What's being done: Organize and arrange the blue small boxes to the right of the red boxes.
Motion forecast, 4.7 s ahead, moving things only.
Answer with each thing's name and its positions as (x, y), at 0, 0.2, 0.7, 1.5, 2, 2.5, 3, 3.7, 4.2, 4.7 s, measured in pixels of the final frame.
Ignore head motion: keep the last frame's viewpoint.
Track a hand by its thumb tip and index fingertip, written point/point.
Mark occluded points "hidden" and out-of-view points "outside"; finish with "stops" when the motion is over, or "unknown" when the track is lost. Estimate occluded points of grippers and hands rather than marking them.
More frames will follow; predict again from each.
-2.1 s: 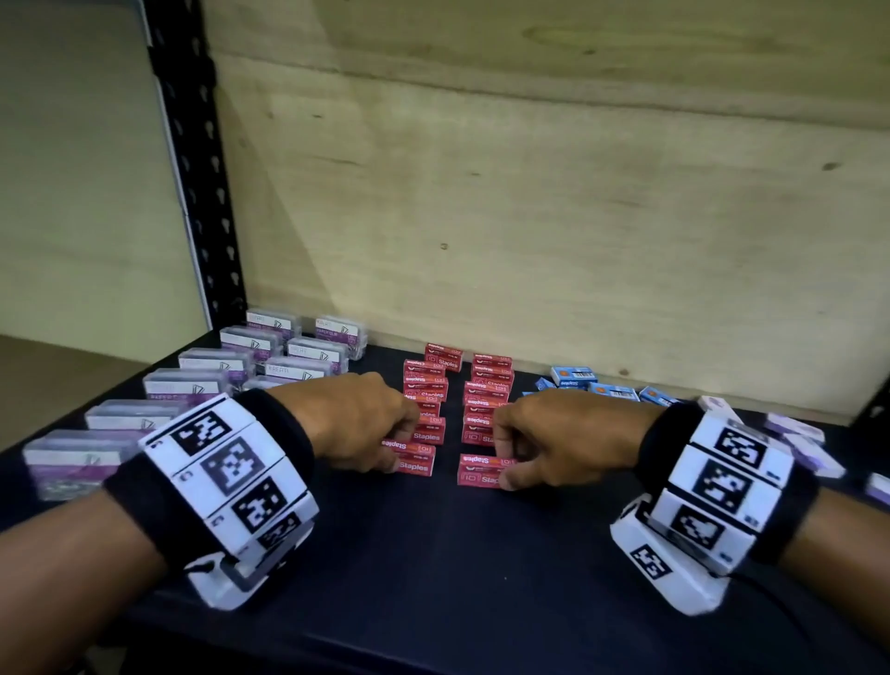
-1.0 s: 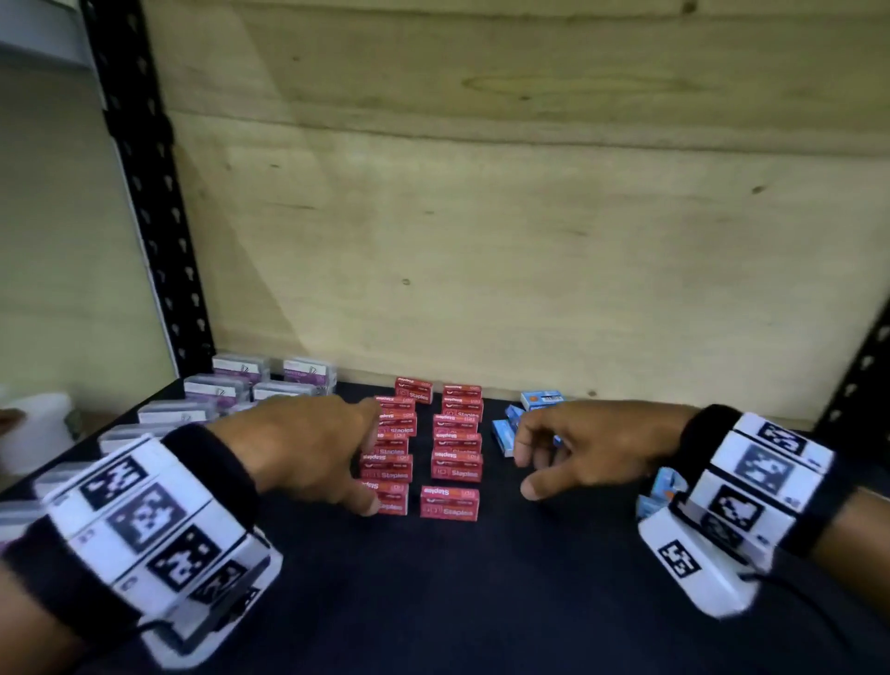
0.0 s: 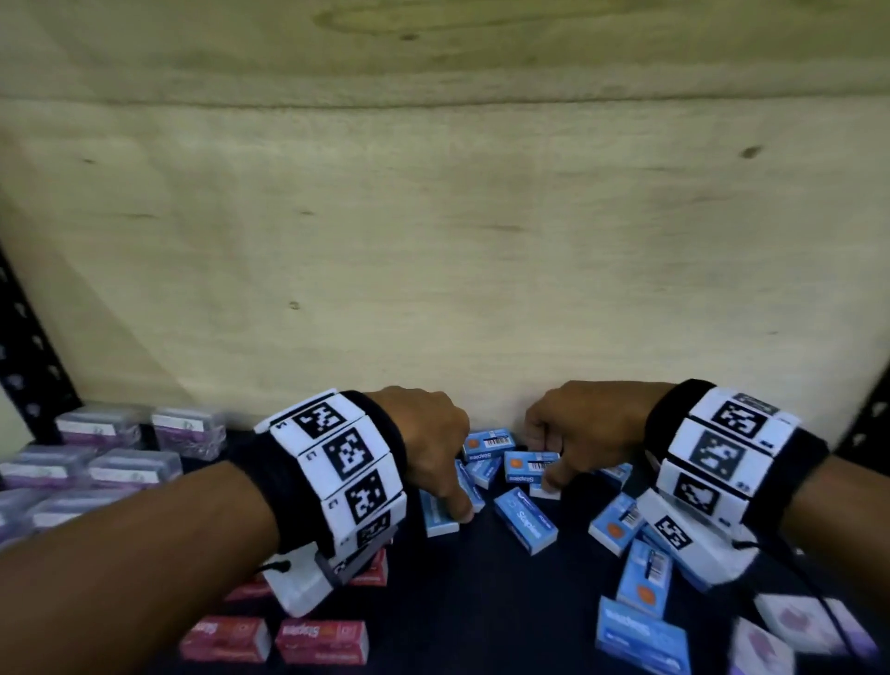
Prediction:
blue staples box: (469, 487) (473, 498) (484, 629) (471, 635) stops
blue staples box: (530, 466) (546, 481) (572, 608) (566, 648) stops
blue staples box: (488, 443) (488, 443) (488, 443) (492, 440) (493, 446) (504, 591) (529, 644) (517, 639) stops
blue staples box: (484, 469) (484, 469) (484, 469) (484, 469) (484, 469) (484, 469) (484, 469) (489, 472) (516, 467) (521, 457)
blue staples box: hidden hidden (545, 472) (545, 472) (545, 472) (562, 492) (600, 622) (597, 616) stops
left hand: (473, 516)/(425, 472) (483, 535)/(434, 482) outside/(439, 609) (495, 468)/(453, 430) (490, 469)/(462, 436) (502, 631)/(465, 571) outside/(500, 633) (518, 467)/(483, 438) (550, 459)/(528, 438) (533, 435)/(498, 425)
right hand: (536, 482)/(538, 447) (552, 504)/(550, 463) (583, 667)/(578, 592) (568, 496)/(565, 456) (568, 499)/(557, 451) (569, 527)/(569, 473) outside/(591, 578) (601, 490)/(625, 457) (599, 454)/(599, 458) (597, 462)/(600, 463)

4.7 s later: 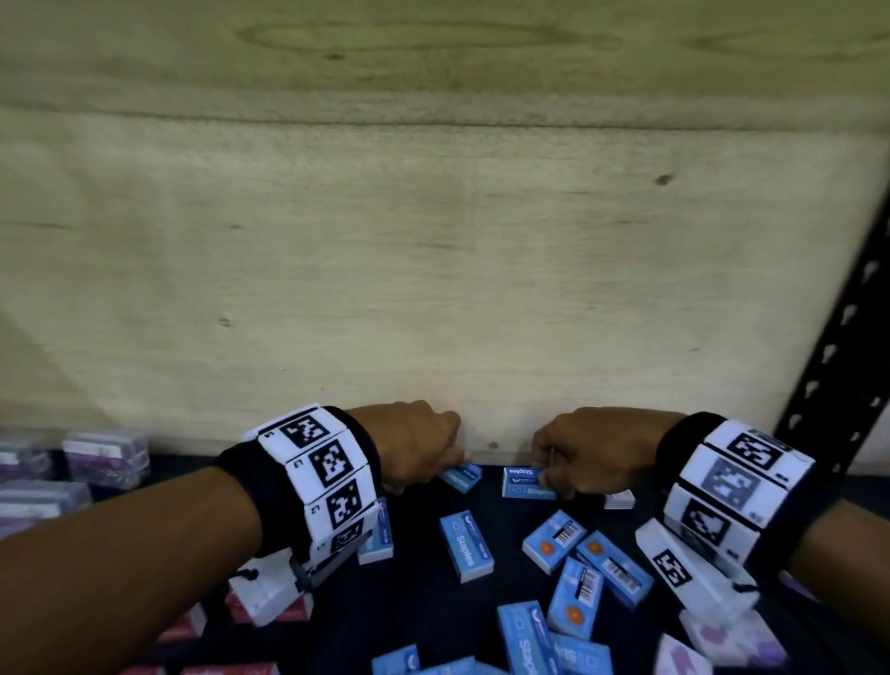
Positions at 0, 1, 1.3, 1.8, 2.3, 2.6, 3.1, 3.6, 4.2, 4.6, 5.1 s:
blue staples box: (527, 483) (510, 478) (503, 478) (510, 477) (515, 475) stops
blue staples box: (377, 533) (377, 533) (377, 533) (377, 533) (377, 533) (377, 533) (381, 532) (419, 488) (455, 494) (464, 492) (465, 495)
blue staples box: (553, 540) (553, 540) (553, 540) (553, 540) (553, 540) (553, 540) (543, 543) (526, 529) (531, 506) (540, 499) (542, 501)
left hand: (472, 453)/(440, 444) (457, 464)/(431, 461) (450, 478)/(437, 461) (456, 472)/(441, 459) (416, 467)/(418, 435) (340, 519)/(404, 510) (358, 542)/(391, 501) (412, 492)/(405, 472) (451, 491)/(445, 468) (461, 494)/(467, 468) (453, 543)/(506, 529)
right hand: (535, 480)/(539, 481) (522, 486)/(524, 479) (511, 486)/(518, 474) (516, 480)/(519, 467) (522, 486)/(535, 449) (572, 518)/(553, 500) (560, 539)/(525, 521) (534, 535)/(524, 521) (536, 496)/(535, 506) (541, 482)/(545, 494) (591, 533)/(586, 517)

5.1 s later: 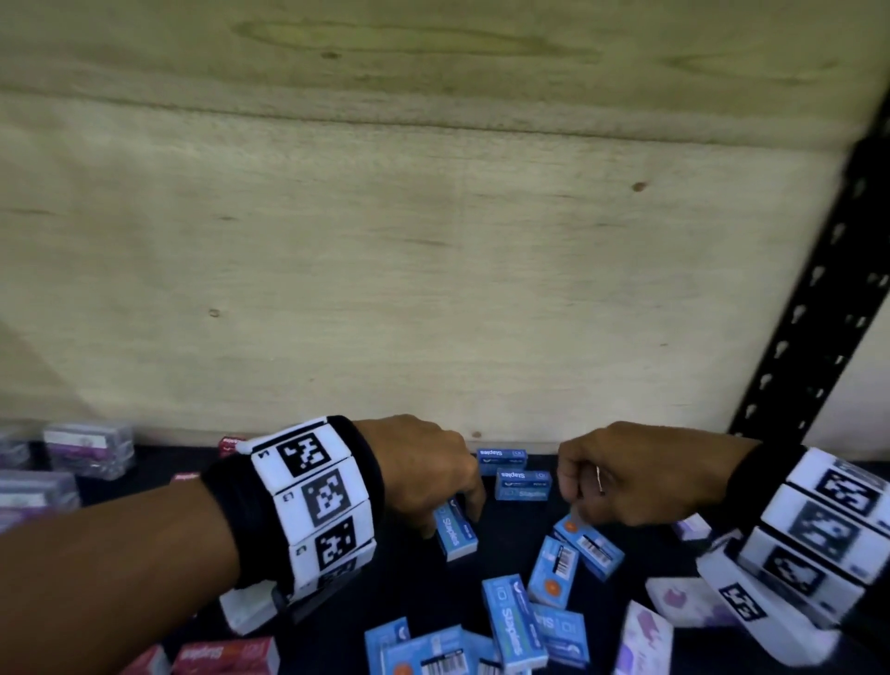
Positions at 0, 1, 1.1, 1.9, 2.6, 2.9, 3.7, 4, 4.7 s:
blue staples box: (515, 622) (515, 622) (515, 622) (515, 622) (506, 611) (500, 622) (459, 566) (461, 566) (466, 576)
blue staples box: (588, 546) (586, 509) (577, 510) (544, 518) stops
blue staples box: (553, 571) (553, 571) (553, 571) (553, 571) (586, 587) (574, 562) (567, 564) (557, 563) (541, 584)
left hand: (440, 525)/(489, 511) (431, 525)/(439, 507) (434, 523)/(441, 502) (498, 559)/(469, 513) outside/(537, 584) (532, 621)/(502, 599) (448, 574)/(455, 544) (454, 577)/(455, 544) outside/(474, 626)
right hand: (568, 513)/(564, 499) (593, 509)/(570, 501) (585, 509)/(562, 499) (562, 513)/(553, 495) (596, 601)/(569, 557) (583, 554)/(576, 553) (579, 562)/(586, 543) (567, 558)/(574, 535) outside/(533, 605)

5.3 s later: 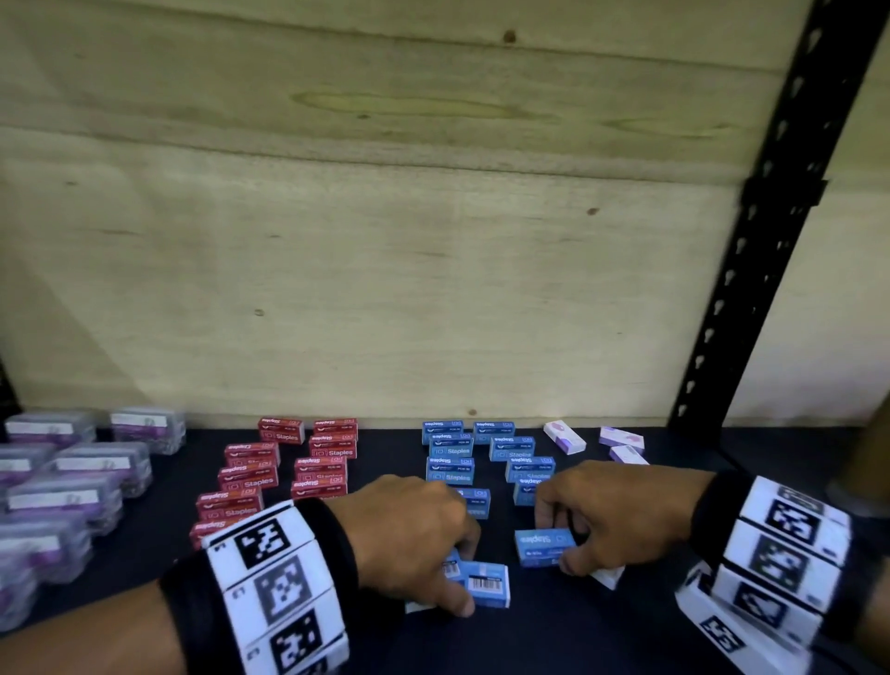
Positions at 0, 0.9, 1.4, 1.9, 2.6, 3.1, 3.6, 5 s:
blue staples box: (417, 605) (417, 605) (417, 605) (417, 605) (417, 605) (417, 605) (412, 570) (526, 565)
blue staples box: (484, 583) (502, 560) (491, 542) (493, 539) (469, 525) stops
blue staples box: (433, 572) (433, 572) (433, 572) (433, 572) (433, 572) (382, 568) (316, 632) (440, 569)
blue staples box: (544, 547) (576, 523) (545, 518) (542, 536) (560, 519) hidden hidden hidden
left hand: (476, 605)/(462, 558) (496, 562)/(457, 560) (492, 530)/(460, 536) (493, 525)/(464, 530) (461, 549)/(404, 524) (379, 603)/(355, 570) outside/(294, 643) (429, 569)/(430, 564)
right hand: (553, 564)/(540, 534) (584, 535)/(552, 514) (543, 525)/(564, 519) (534, 539)/(541, 534) (546, 513)/(550, 488) (485, 561)/(478, 529) (396, 635)/(401, 542) (535, 580)/(541, 569)

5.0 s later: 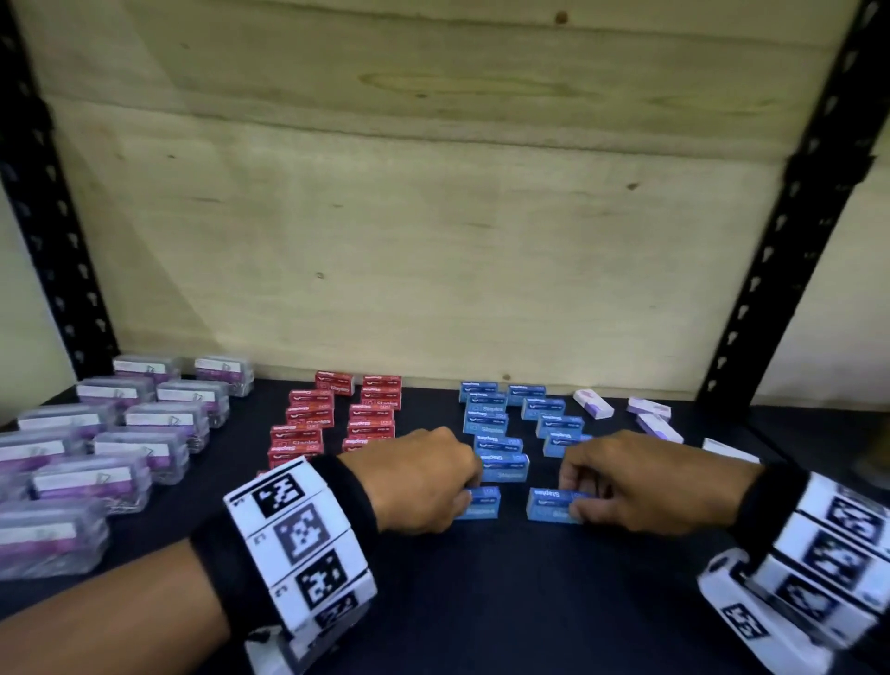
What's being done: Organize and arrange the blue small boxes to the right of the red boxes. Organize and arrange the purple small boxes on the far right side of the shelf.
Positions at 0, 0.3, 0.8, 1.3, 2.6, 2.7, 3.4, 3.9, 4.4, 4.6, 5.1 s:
blue staples box: (555, 505) (581, 495) (586, 501) (587, 503) stops
blue staples box: (477, 502) (506, 499) (508, 498) (507, 498) hidden hidden hidden hidden hidden hidden hidden
purple and white small box: (594, 404) (594, 404) (594, 404) (594, 404) (601, 401) (602, 403) (611, 401) (611, 391) (621, 400) (628, 399) (642, 395)
purple and white small box: (648, 408) (648, 408) (648, 408) (648, 408) (655, 411) (661, 411) (665, 410) stops
left hand: (471, 492)/(470, 492) (502, 491)/(491, 479) (494, 496)/(479, 484) (500, 499)/(484, 481) (596, 394)/(613, 383) (598, 400)/(619, 389) (636, 392)/(634, 392) (604, 394)/(602, 386) (616, 401)/(602, 387) (625, 402)/(609, 387) (640, 408)/(632, 383)
right hand: (564, 510)/(570, 501) (590, 497)/(599, 490) (599, 506)/(606, 496) (603, 512)/(609, 497) (671, 422)/(670, 410) (680, 422)/(675, 408) (682, 417)/(677, 407) (679, 418)/(677, 409) (678, 415)/(680, 407) (680, 413)/(683, 407) (686, 410)/(683, 404)

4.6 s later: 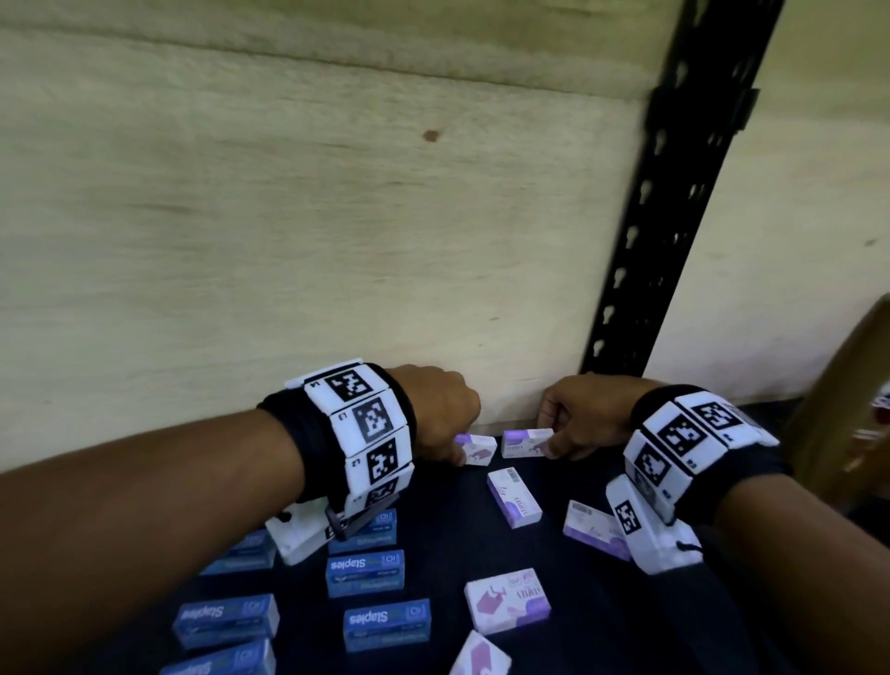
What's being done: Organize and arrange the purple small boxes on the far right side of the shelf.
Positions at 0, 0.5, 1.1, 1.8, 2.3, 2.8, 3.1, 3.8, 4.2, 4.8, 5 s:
purple and white small box: (527, 443) (528, 443) (542, 470) (531, 444) stops
purple and white small box: (513, 497) (513, 497) (515, 502) (480, 524) (481, 512) (483, 527) (482, 510) (479, 509) (485, 506) (488, 497) (488, 496)
purple and white small box: (597, 530) (597, 530) (597, 530) (597, 530) (597, 530) (597, 530) (597, 530) (581, 497) (556, 487) (548, 476) (549, 476)
left hand: (467, 458)/(450, 431) (478, 479)/(471, 433) (497, 503)/(533, 481) (462, 524)/(477, 489) (483, 525)/(505, 477) (465, 503)/(487, 506) (480, 511)/(458, 497) (463, 510)/(426, 493) (463, 508)/(437, 485) (474, 491)/(461, 467) (475, 518)/(449, 476)
right hand: (541, 455)/(543, 448) (547, 451)/(546, 437) (550, 484)/(554, 448) (547, 446)/(548, 445) (546, 433)/(542, 424) (547, 437)/(543, 428) (563, 444)/(589, 448) (568, 507)/(583, 482) (572, 460)/(548, 474) (555, 481)/(555, 464) (569, 480)/(566, 455)

